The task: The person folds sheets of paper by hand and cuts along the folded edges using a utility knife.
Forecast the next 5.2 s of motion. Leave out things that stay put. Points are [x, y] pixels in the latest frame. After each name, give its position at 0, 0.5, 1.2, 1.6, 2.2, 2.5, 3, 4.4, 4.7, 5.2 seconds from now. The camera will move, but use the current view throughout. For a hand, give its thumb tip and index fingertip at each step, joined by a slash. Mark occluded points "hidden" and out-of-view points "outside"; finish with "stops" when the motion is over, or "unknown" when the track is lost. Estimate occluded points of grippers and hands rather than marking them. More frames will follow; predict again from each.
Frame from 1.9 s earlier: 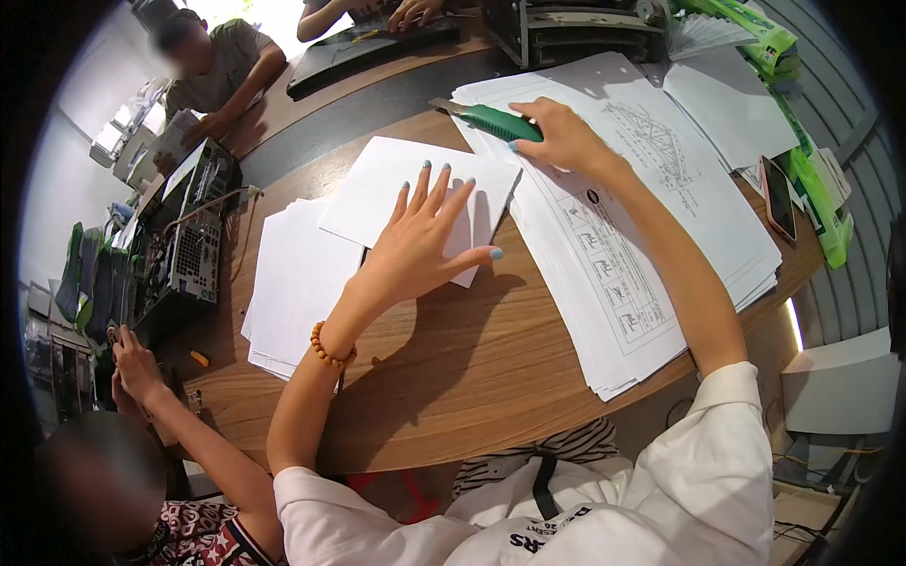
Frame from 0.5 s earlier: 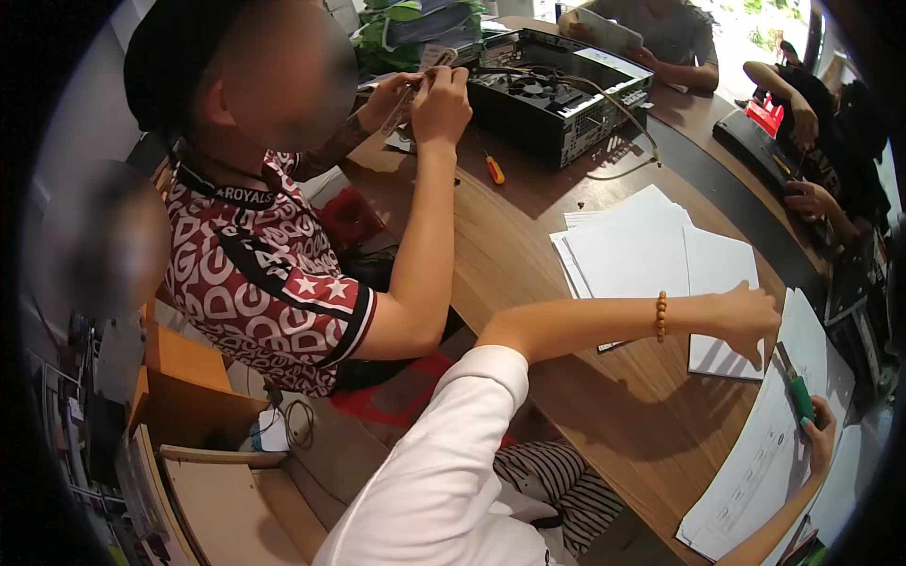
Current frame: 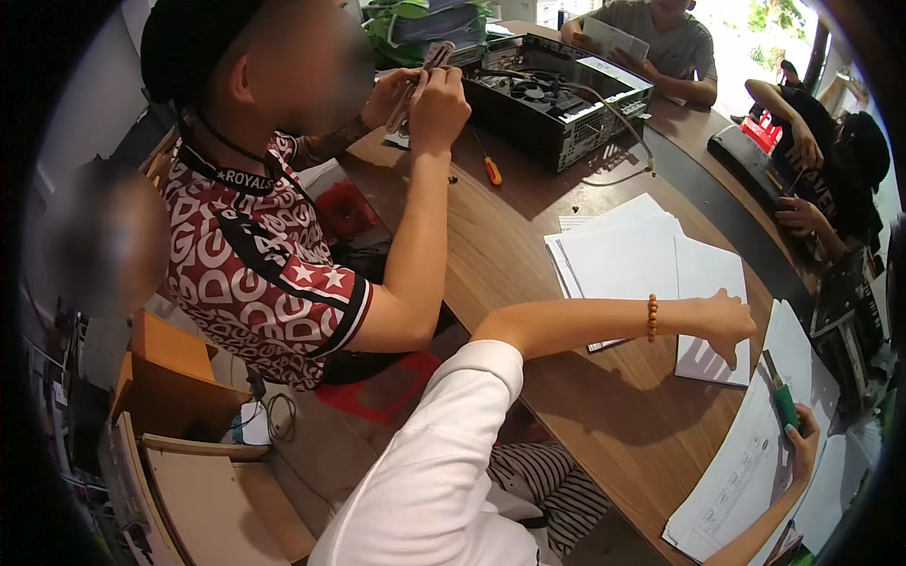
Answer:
left hand: [726, 367]/[728, 338] [739, 348]/[744, 319] [513, 37]/[508, 29] [398, 63]/[394, 60] [403, 65]/[405, 60] [405, 63]/[406, 57] [399, 87]/[390, 81] [378, 54]/[379, 53] [387, 32]/[384, 33] [389, 21]/[382, 21]

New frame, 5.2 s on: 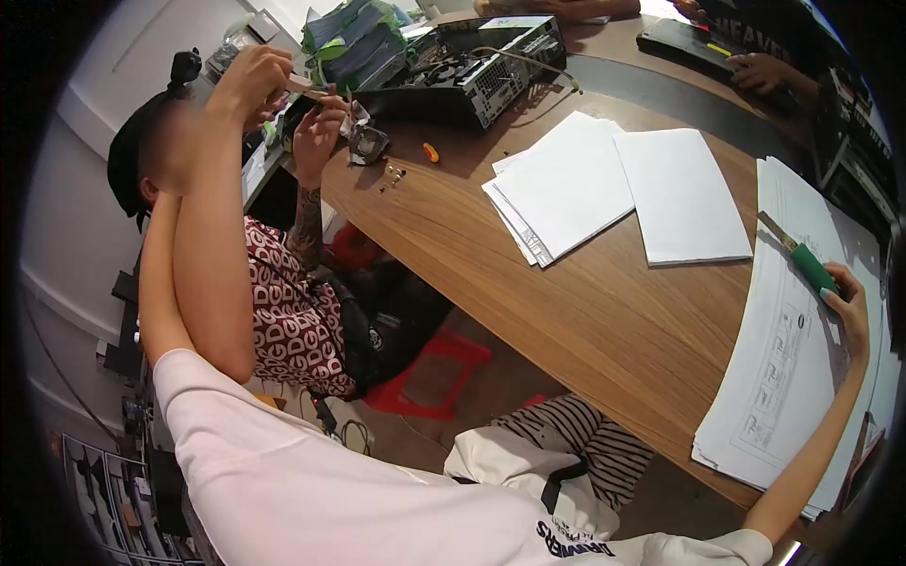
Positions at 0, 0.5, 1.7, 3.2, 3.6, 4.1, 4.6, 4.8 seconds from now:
green utility knife: [804, 260] [806, 259] [804, 257] [814, 244] [813, 239] [778, 406] [634, 475] [632, 467]
small folded white paper: [684, 197] [684, 197] [684, 197] [684, 197] [683, 188] [648, 269] [640, 278] [639, 280]
left hand: [275, 83]/[269, 86] [230, 78]/[238, 76] [286, 101]/[291, 95] [719, 159]/[721, 155] [714, 267]/[720, 219] [688, 328]/[690, 288] [650, 337]/[688, 262] [640, 343]/[684, 265]
right hand: [825, 297]/[823, 275] [825, 296]/[824, 271] [824, 297]/[824, 273] [826, 287]/[829, 266] [819, 272]/[830, 261] [745, 463]/[778, 427] [616, 516]/[651, 486] [615, 509]/[650, 477]

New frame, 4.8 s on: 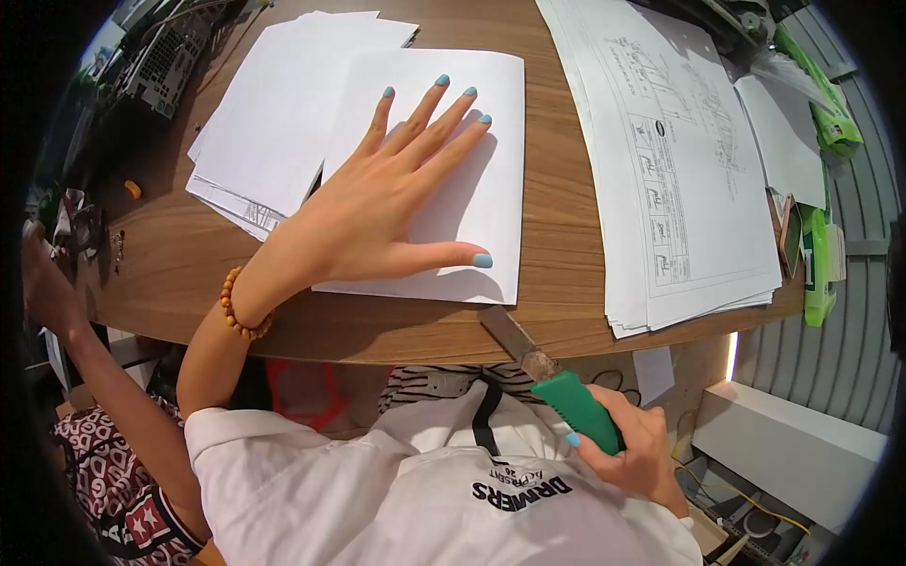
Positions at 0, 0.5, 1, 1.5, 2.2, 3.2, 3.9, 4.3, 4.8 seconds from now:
green utility knife: [558, 388] [555, 385] [558, 373] [565, 392] [550, 390] [560, 368] [559, 369] [551, 336] [540, 229]
small folded white paper: [425, 177] [427, 179] [430, 177] [426, 197] [396, 239] stops
left hand: [472, 258]/[479, 127] [480, 261]/[483, 131] [479, 256]/[483, 134] [486, 286]/[480, 159] [475, 341]/[437, 201] [463, 326]/[423, 210] [463, 334]/[419, 210] [474, 337]/[428, 210] [473, 340]/[430, 207]
right hand: [574, 437]/[587, 388] [577, 435]/[584, 387] [565, 425]/[587, 384] [570, 440]/[594, 400] [569, 432]/[588, 398] [582, 412]/[600, 363] [578, 406]/[595, 363] [573, 379]/[593, 332] [568, 285]/[588, 227]

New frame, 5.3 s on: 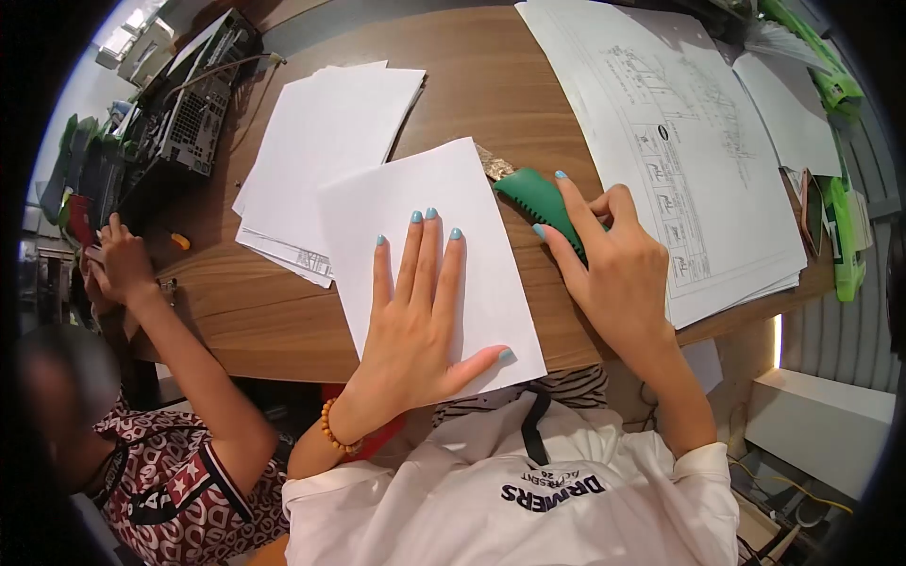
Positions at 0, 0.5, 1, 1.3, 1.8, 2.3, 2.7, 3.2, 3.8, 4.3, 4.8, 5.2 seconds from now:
green utility knife: [527, 190] [634, 135] [642, 142] [642, 143] [642, 145] [639, 146] [642, 145] [646, 148] [502, 219] stops
small folded white paper: [428, 269] [434, 278] [431, 273] [433, 278] [311, 168] [334, 153] [286, 155] stops
large sheet with technical drawing: [679, 149] [679, 149] [679, 149] [679, 149] [679, 149] [679, 149] [679, 149] [679, 149] [679, 149] [679, 149] [692, 154] [716, 145]
left hand: [501, 345]/[449, 239] [486, 423]/[493, 317] [454, 400]/[475, 342] [453, 404]/[483, 339] [225, 243]/[241, 202] [255, 230]/[277, 185] [390, 142]/[371, 86] [355, 136]/[346, 101] [362, 131]/[346, 92] [518, 93]/[529, 45] outside [489, 63]/outside
right hand: [550, 234]/[568, 185] [645, 172]/[666, 144] [663, 181]/[678, 156] [665, 184]/[678, 158] [668, 189]/[680, 159] [667, 192]/[681, 159] [668, 196]/[680, 157] [658, 196]/[671, 154] [606, 263]/[617, 198] [673, 371]/[712, 291] [736, 338]/[735, 313] [759, 294]/[764, 283]

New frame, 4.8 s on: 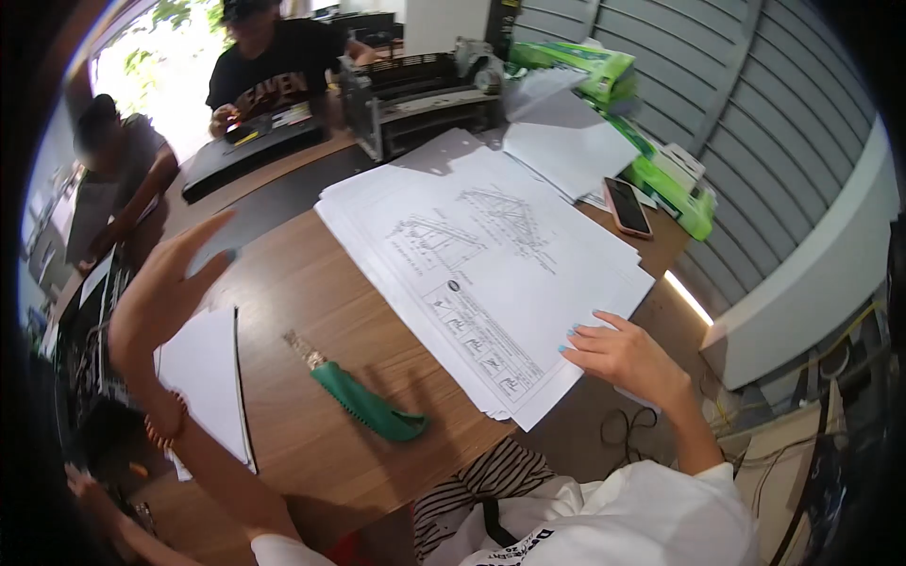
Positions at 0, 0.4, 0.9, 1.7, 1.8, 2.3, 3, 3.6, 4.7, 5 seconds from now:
large sheet with technical drawing: [474, 262] [490, 248] [472, 252] [475, 269] [482, 276] [468, 262] [438, 251] [430, 238] [427, 224] [431, 226]
left hand: [224, 261]/[233, 215] [281, 315]/[267, 232] [426, 357]/[419, 361] [373, 328]/[379, 318] [375, 312]/[383, 300] [385, 262]/[362, 221] [469, 326]/[405, 265] [463, 326]/[415, 259] [456, 319]/[404, 260] [457, 327]/[406, 263]
right hand: [588, 365]/[572, 350] [564, 330]/[561, 321] [627, 198]/[629, 192] [695, 195]/[695, 187] [707, 195]/[705, 181] [493, 353]/[468, 306] [484, 319]/[463, 273] [448, 275]/[437, 237] [437, 270]/[428, 236] [437, 272]/[429, 237]

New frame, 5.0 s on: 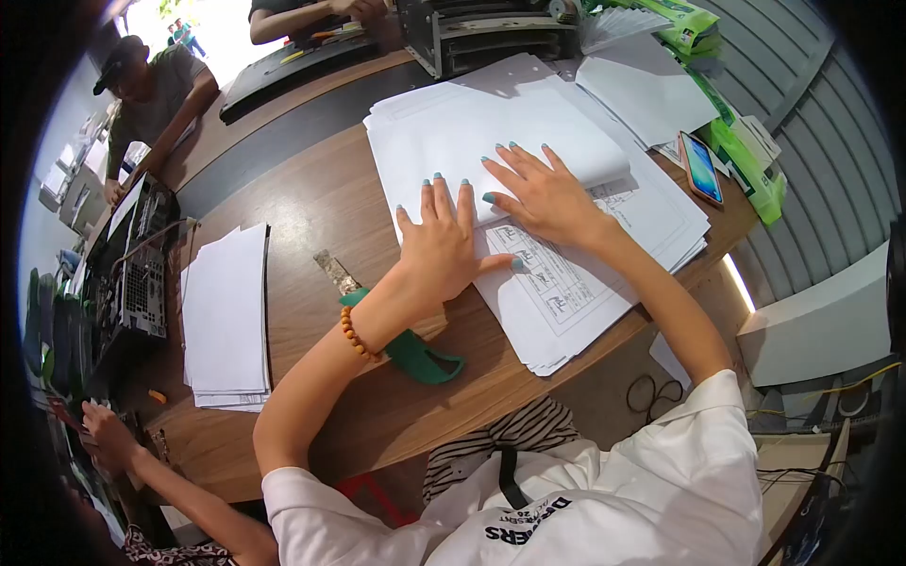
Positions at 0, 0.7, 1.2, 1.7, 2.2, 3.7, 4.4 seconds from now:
green utility knife: [396, 344] [396, 344] [396, 344] [396, 344] [396, 344] [396, 344] [559, 347]
large sheet with technical drawing: [493, 149] [491, 157] [514, 150] [494, 148] [490, 141] [279, 410] [320, 362]
left hand: [508, 263]/[461, 186] [514, 291]/[485, 194] [507, 293]/[482, 193] [519, 267]/[482, 193] [505, 208]/[503, 186] [325, 441]/[311, 422] [379, 411]/[364, 362]
right hand: [494, 200]/[489, 161] [593, 162]/[590, 125] [491, 259]/[501, 204] [602, 210]/[596, 174] [557, 191]/[538, 177] [332, 303]/[281, 249] [598, 384]/[587, 337]

